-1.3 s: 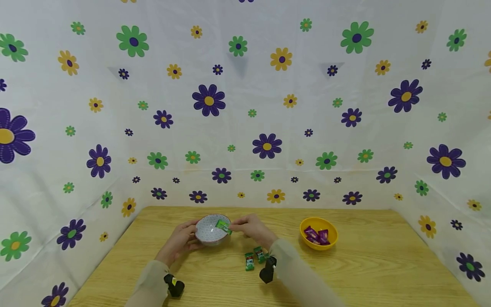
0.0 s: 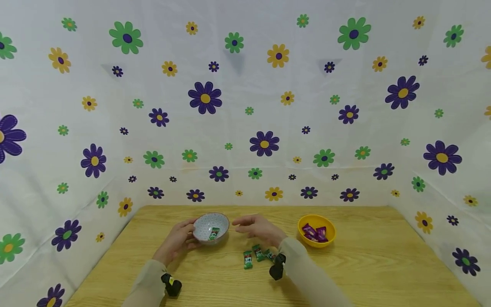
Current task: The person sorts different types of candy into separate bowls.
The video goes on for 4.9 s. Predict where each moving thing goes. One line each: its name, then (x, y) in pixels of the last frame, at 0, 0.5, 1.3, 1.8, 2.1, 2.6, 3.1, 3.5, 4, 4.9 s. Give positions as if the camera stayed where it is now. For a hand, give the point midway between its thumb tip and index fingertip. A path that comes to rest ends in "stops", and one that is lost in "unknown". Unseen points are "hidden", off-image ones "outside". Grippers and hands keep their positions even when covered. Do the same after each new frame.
green wrapped candy: (271, 256) (271, 256) (271, 256) (273, 257) (272, 258) (272, 258) (272, 258) (272, 257) (271, 255) (265, 245)
right hand: (228, 221) (243, 230) (257, 243) (259, 245) (259, 247) (260, 249) (260, 248) (260, 248) (260, 245) (256, 236)

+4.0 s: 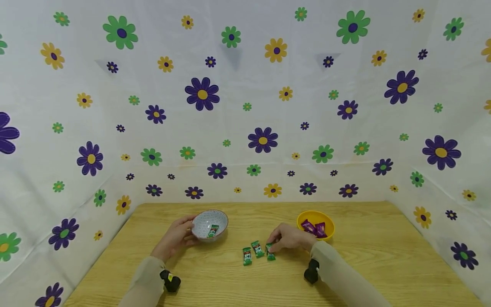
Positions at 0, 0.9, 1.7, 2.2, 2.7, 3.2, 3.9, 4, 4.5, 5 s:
green wrapped candy: (270, 252) (264, 242) (248, 231) (240, 229) (225, 226) (220, 226) (206, 228) stops
right hand: (259, 242) (255, 233) (241, 222) (233, 221) (222, 214) (216, 214) (222, 215) (222, 215) (231, 221) (240, 225)

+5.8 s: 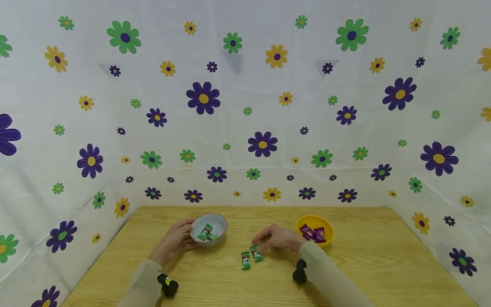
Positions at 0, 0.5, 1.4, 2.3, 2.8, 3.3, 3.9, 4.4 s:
green wrapped candy: (256, 253) (257, 254) (259, 255) (258, 252) (251, 243) (240, 236) (227, 228) (219, 226)
right hand: (247, 240) (247, 244) (248, 246) (249, 242) (244, 233) (234, 226) (222, 219) (216, 215)

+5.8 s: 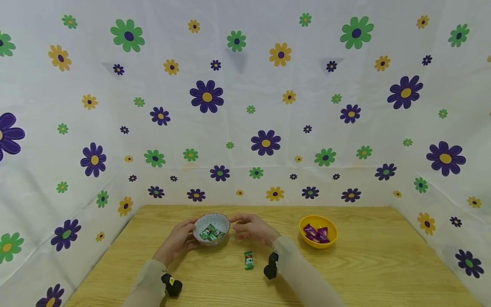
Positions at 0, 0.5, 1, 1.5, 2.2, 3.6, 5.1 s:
green wrapped candy: (249, 260) (249, 260) (249, 260) (249, 260) (249, 260) (246, 252) (234, 231)
right hand: (225, 220) (231, 223) (236, 236) (240, 246) (241, 251) (239, 240) (229, 224)

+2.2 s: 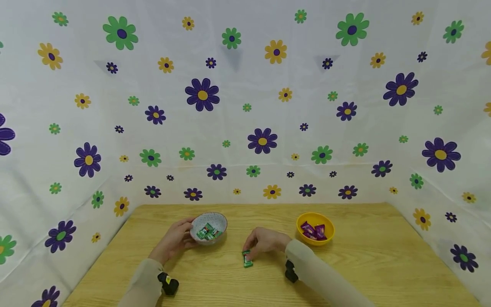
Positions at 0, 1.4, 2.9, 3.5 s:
green wrapped candy: (247, 258) (243, 251) (231, 230) (218, 223)
right hand: (239, 249) (236, 239) (226, 223) (213, 216)

